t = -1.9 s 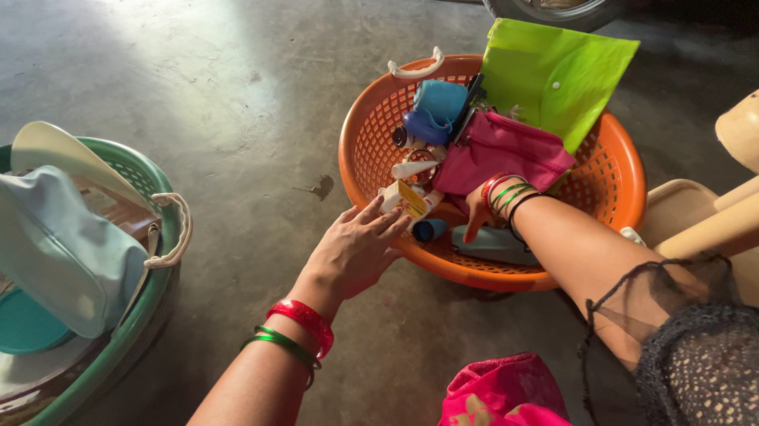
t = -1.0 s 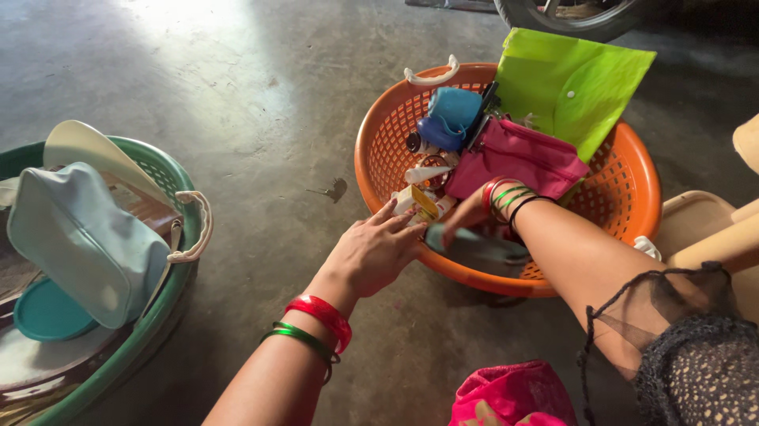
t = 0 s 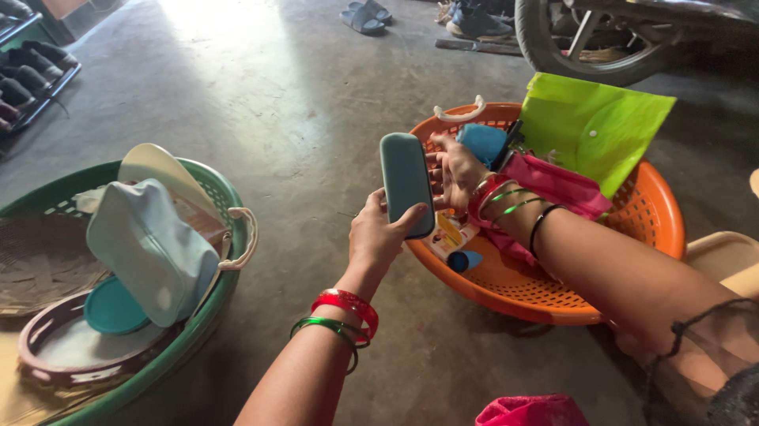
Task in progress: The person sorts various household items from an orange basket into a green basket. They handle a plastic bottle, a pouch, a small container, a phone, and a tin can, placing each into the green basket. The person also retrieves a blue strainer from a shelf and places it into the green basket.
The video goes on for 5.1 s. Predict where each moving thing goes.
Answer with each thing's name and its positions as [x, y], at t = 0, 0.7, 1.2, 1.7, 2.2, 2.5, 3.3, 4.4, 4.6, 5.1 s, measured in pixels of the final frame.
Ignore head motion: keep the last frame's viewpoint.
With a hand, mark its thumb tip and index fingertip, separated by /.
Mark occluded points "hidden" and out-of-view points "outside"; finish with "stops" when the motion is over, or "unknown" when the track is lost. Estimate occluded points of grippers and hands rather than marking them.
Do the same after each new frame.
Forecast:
teal zippered case: [406, 183] [363, 186] [245, 192] [193, 220] [153, 247] [127, 242] [74, 250] stops
left hand: [423, 203]/[386, 188] [396, 205]/[352, 190] [279, 192]/[230, 215] [216, 222]/[179, 253] [146, 274]/[135, 276] [142, 259]/[95, 258] [153, 223]/[119, 204] [305, 239]/[292, 198] [317, 237]/[302, 192] [350, 242]/[347, 186]
right hand: [431, 136]/[415, 160] [392, 160]/[382, 175] [305, 201]/[294, 203] [228, 225]/[229, 231] [156, 274]/[186, 254] [133, 256]/[138, 238] [171, 216]/[181, 198] [314, 215]/[284, 183] [326, 218]/[296, 181] [378, 214]/[342, 184]

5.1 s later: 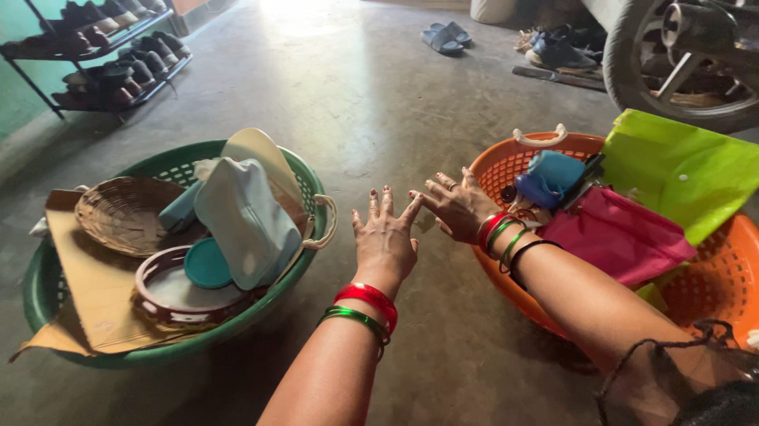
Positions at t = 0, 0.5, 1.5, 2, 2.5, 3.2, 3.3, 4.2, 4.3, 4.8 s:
Amul butter tub: [504, 253] [504, 253] [504, 253] [494, 248] [499, 192] [451, 203] [450, 203] [440, 195] [438, 193] [440, 200]
left hand: [414, 243]/[421, 192] [453, 245]/[456, 201] [478, 273]/[477, 228] [463, 272]/[476, 230] [456, 225]/[442, 213] [420, 209]/[414, 205] [419, 208]/[412, 204] [418, 216]/[396, 200] [426, 220]/[401, 201] [443, 208]/[418, 203]
right hand: [440, 224]/[412, 190] [479, 203]/[465, 176] [509, 252]/[500, 227] [499, 269]/[490, 240] [514, 181]/[502, 184] [485, 188]/[471, 200] [482, 191]/[473, 199] [470, 197]/[470, 188] [469, 194]/[470, 185] [455, 179]/[444, 180]

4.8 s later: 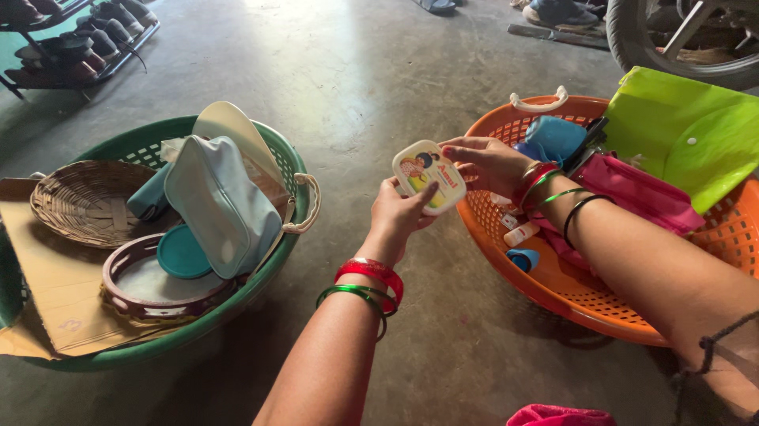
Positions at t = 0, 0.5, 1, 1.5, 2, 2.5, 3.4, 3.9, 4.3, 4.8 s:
Amul butter tub: [429, 176] [423, 166] [431, 168] [420, 163] [351, 159] [222, 174] [214, 256] [221, 271] [214, 271] [214, 271]
left hand: [435, 183]/[409, 179] [417, 173]/[386, 163] [406, 182]/[397, 181] [394, 174]/[384, 182] [327, 164]/[327, 182] [229, 193]/[242, 213] [177, 221]/[197, 252] [175, 227]/[188, 257] [201, 226]/[206, 254] [229, 244]/[234, 252]
right hand: [449, 151]/[437, 152] [454, 156]/[452, 160] [461, 146]/[455, 145] [453, 147]/[446, 148] [408, 164]/[397, 149] [263, 195]/[261, 144] [246, 240]/[245, 226] [258, 247]/[249, 236] [256, 244]/[244, 234] [258, 263]/[234, 268]

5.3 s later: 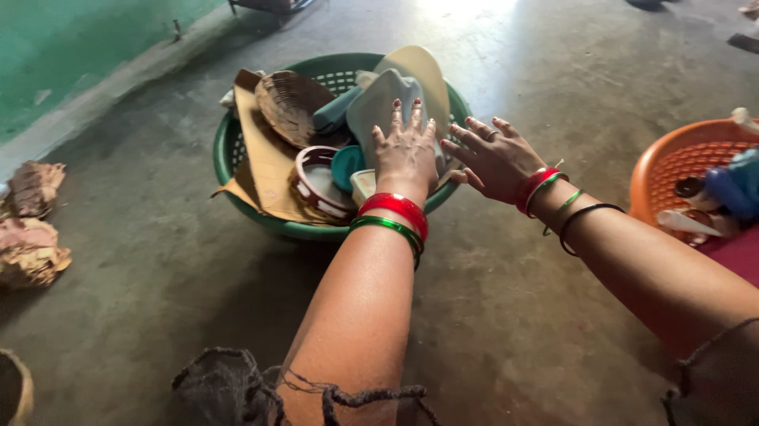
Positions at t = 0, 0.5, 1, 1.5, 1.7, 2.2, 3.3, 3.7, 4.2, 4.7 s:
small bottle of orange liquid: [682, 248] [682, 248] [682, 248] [682, 248] [682, 248] [682, 248] [683, 220] [703, 197] [665, 166] [643, 173]
left hand: [431, 166]/[430, 116] [503, 169]/[540, 116] [588, 206]/[625, 158] [664, 225]/[665, 178] [682, 232]/[684, 184] [675, 236]/[689, 205] [664, 239]/[668, 209] [632, 238]/[645, 201] [644, 178]/[620, 143] [604, 165]/[591, 171]
right hand: [465, 174]/[443, 141] [557, 170]/[540, 132] [637, 177]/[625, 140] [685, 206]/[681, 170] [697, 214]/[694, 180] [675, 253]/[662, 241] [659, 233]/[660, 215] [697, 168]/[687, 179] [654, 165]/[627, 162] [644, 162]/[622, 162]

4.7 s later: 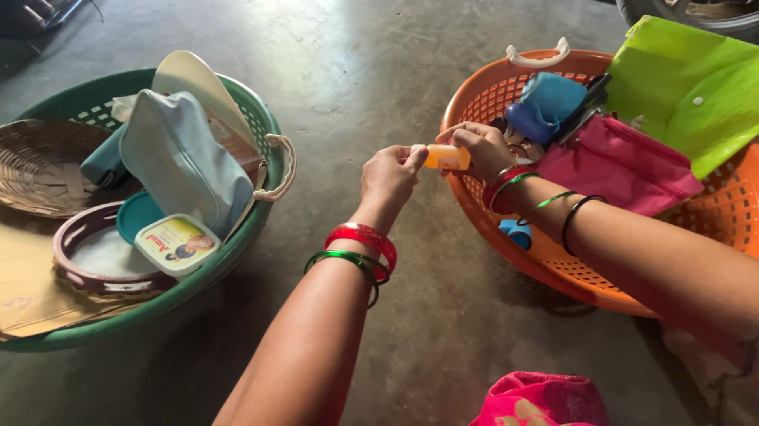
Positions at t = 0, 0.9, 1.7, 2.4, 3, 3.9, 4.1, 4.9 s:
small bottle of orange liquid: [442, 157] [423, 149] [384, 164] [362, 176] [358, 166] [304, 171] [295, 163] [261, 142]
left hand: [421, 149]/[416, 155] [432, 165]/[413, 139] [386, 182]/[380, 166] [359, 186]/[361, 163] [363, 177]/[359, 158] [326, 152]/[299, 145] [294, 146]/[286, 147] [259, 220]/[260, 203]
right hand: [456, 135]/[441, 139] [429, 129]/[427, 143] [392, 145]/[403, 142] [393, 170]/[373, 153] [380, 167]/[370, 137] [334, 172]/[343, 146] [323, 163]/[332, 135] [293, 137]/[315, 124]

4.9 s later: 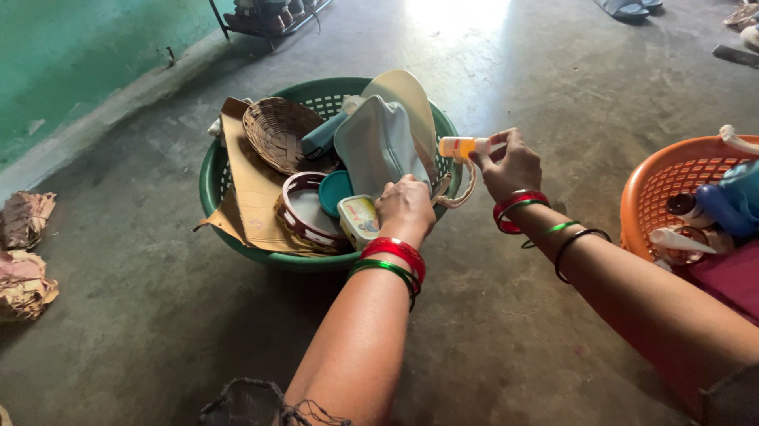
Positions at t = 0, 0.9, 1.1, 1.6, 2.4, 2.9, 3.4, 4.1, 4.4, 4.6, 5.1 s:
small bottle of orange liquid: [463, 148] [432, 173] stops
translucent phone case: outside outside outside outside outside outside outside [755, 208] [755, 202] [707, 190] [683, 206]
green plastic basket: [330, 172] [332, 177] [332, 175] [331, 167] [354, 165] stops
left hand: [423, 212]/[425, 198] [416, 232]/[427, 212] [406, 234]/[412, 213] [407, 197]/[407, 189] [625, 220]/[625, 199] [625, 232]/[641, 208] [629, 231]/[649, 200] [634, 234]/[665, 199] [631, 250]/[652, 191] [673, 249]/[653, 187] [603, 207]/[616, 197]
right hand: [472, 151]/[494, 144] [444, 205]/[449, 175] [460, 199]/[451, 178] [471, 216]/[437, 182] [702, 220]/[711, 206] outside outside [740, 198]/[745, 196] outside [734, 159]/[738, 157] [737, 167]/[713, 159]

